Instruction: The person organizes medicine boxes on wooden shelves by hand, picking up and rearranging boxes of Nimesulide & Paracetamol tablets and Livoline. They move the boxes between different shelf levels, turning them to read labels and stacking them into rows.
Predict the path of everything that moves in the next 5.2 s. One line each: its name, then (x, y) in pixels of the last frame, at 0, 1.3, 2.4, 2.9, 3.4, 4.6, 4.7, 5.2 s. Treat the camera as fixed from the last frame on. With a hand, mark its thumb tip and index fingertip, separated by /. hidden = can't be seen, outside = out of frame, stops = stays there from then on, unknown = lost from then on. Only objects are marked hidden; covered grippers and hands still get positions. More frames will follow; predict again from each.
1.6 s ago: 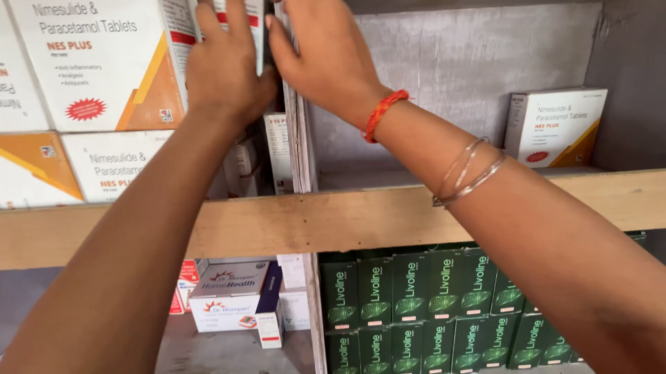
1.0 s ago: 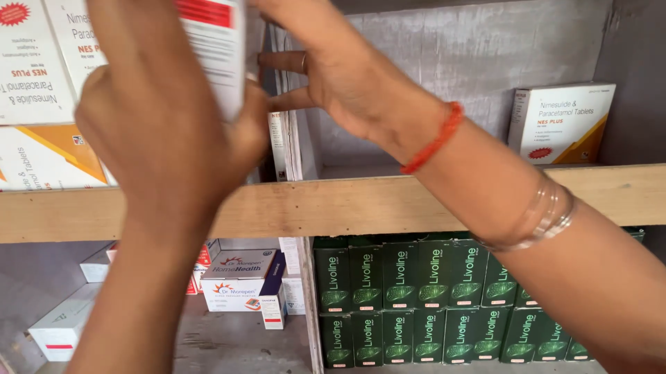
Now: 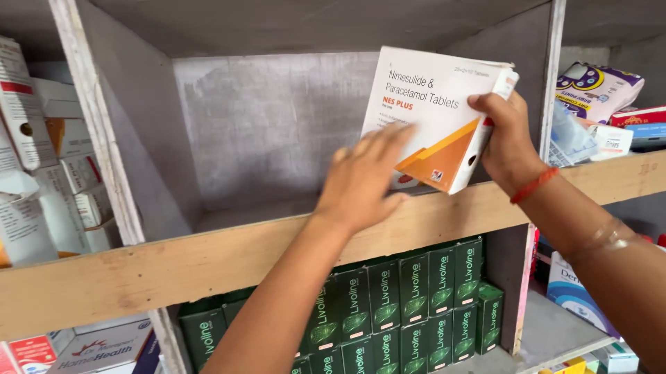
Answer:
white and orange Nes Plus tablet box: (435, 119) (437, 151) hidden hidden hidden (386, 175) stops
white and orange Nes Plus tablet box: (134, 204) (134, 204) (134, 204) (134, 204) (121, 218) outside outside (253, 94)
left hand: (409, 202)/(409, 126) (395, 191)/(371, 169) outside outside outside outside outside (149, 89)/(185, 81)
right hand: (478, 101)/(465, 82) (407, 177)/(390, 124) (198, 203)/(222, 172) (73, 150)/(81, 142) (81, 185)/(110, 180) outside outside outside

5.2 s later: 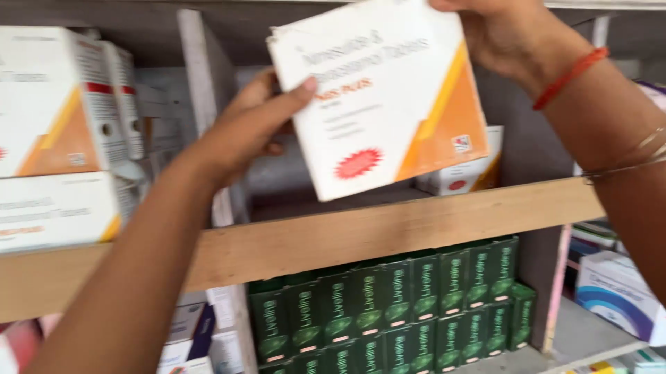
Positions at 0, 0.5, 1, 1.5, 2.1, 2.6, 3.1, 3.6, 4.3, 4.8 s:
white and orange Nes Plus tablet box: (380, 93) (482, 140) (489, 158) (489, 152) hidden hidden hidden hidden (497, 144) (497, 144)
white and orange Nes Plus tablet box: (47, 102) (47, 102) (47, 102) (47, 102) (47, 102) (50, 99) (16, 88) (51, 56) (503, 74) (505, 154)
left hand: (308, 88)/(305, 84) (464, 131)/(436, 121) (468, 150)/(440, 132) (457, 168)/(442, 148) (186, 115)/(176, 80) outside outside outside/(4, 88) (473, 128)/(462, 115) (477, 186)/(454, 177)
right hand: (431, 1)/(410, 2) (525, 122)/(533, 86) (491, 188)/(498, 156) (454, 188)/(480, 141) (292, 111)/(309, 101) (90, 117)/(112, 95) (41, 117)/(88, 68) (119, 91)/(144, 21) (542, 94)/(535, 68) (534, 156)/(540, 125)

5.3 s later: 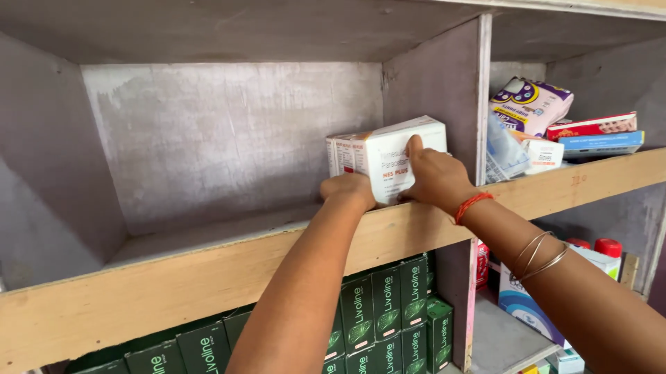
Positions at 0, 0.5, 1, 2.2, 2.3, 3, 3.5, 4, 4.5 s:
white and orange Nes Plus tablet box: (404, 166) (408, 157) hidden hidden hidden hidden (405, 126) stops
white and orange Nes Plus tablet box: outside outside outside outside outside outside (356, 86) (415, 147) (411, 161)
left hand: (381, 205)/(360, 191) (329, 195)/(326, 182) outside outside outside outside (315, 138)/(283, 99) (388, 183)/(354, 159) (391, 197)/(351, 151)
right hand: (401, 196)/(414, 152) (403, 197)/(431, 146) (234, 186)/(251, 161) outside outside outside (389, 101)/(406, 50) (437, 158)/(472, 94) (429, 181)/(432, 124)

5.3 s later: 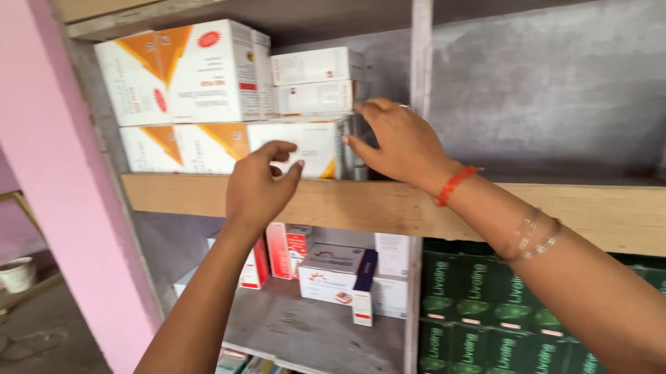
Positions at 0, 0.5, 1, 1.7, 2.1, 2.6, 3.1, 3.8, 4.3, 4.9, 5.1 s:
white and orange Nes Plus tablet box: (297, 149) (286, 146) (259, 137) (514, 35) outside (633, 128) (629, 140) (605, 151) stops
left hand: (302, 163)/(292, 148) (273, 157)/(232, 142) (237, 149)/(210, 128) (466, 52)/outside (628, 89)/(586, 54) (610, 135)/(569, 113) (582, 158)/(550, 124) (561, 116)/(558, 93) (294, 160)/(283, 148) (292, 164)/(239, 126) (287, 165)/(237, 127)
right hand: (347, 141)/(360, 109) (313, 149)/(339, 125) (290, 141)/(316, 97) outside outside outside (653, 188)/(642, 156) (642, 102)/(633, 79) (329, 123)/(329, 98) (312, 145)/(321, 108) (315, 134)/(320, 96)

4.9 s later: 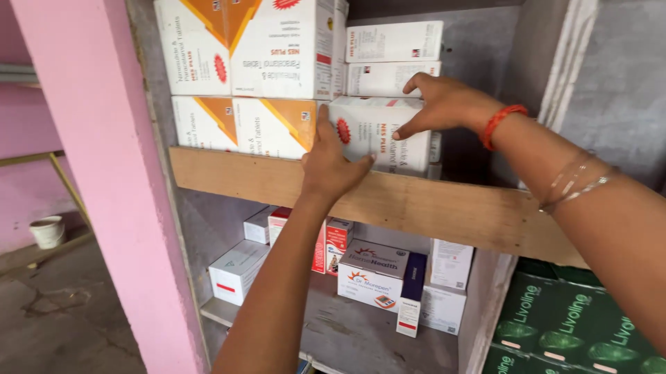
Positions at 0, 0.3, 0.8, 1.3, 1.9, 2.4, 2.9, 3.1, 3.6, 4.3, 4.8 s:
white and orange Nes Plus tablet box: (377, 135) (391, 128) (458, 55) outside outside outside outside outside outside stops
white and orange Nes Plus tablet box: (393, 42) (393, 42) (393, 42) (393, 42) (393, 42) (393, 42) (393, 42) (393, 42) (393, 42) (380, 44) (390, 44)
left hand: (372, 159)/(316, 108) (370, 159)/(315, 108) (451, 110)/(405, 74) outside outside outside outside outside (470, 134)/(465, 111) (400, 147)/(371, 115) (369, 65)/(334, 32)
right hand: (399, 138)/(410, 96) (413, 125)/(422, 80) (605, 73)/(645, 10) outside outside outside outside outside outside (395, 68)/(401, 2) (395, 69)/(438, 5)

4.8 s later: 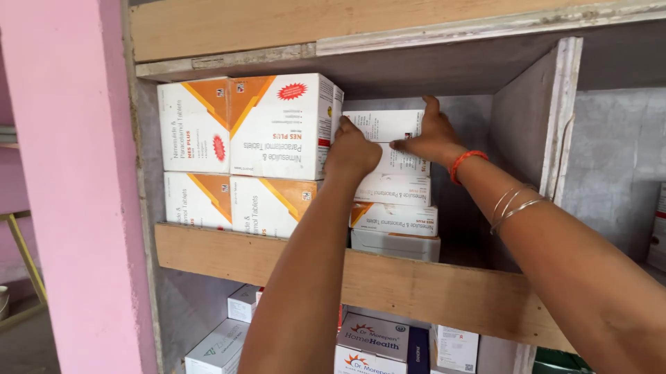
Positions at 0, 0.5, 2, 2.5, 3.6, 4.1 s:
white and orange Nes Plus tablet box: (383, 125) (377, 126) (408, 141) (646, 151) outside outside
left hand: (368, 145)/(336, 116) (376, 125)/(344, 123) (359, 135)/(370, 146) (644, 216)/(557, 169) outside outside
right hand: (392, 149)/(426, 97) (405, 130)/(416, 115) (492, 127)/(485, 119) outside outside outside

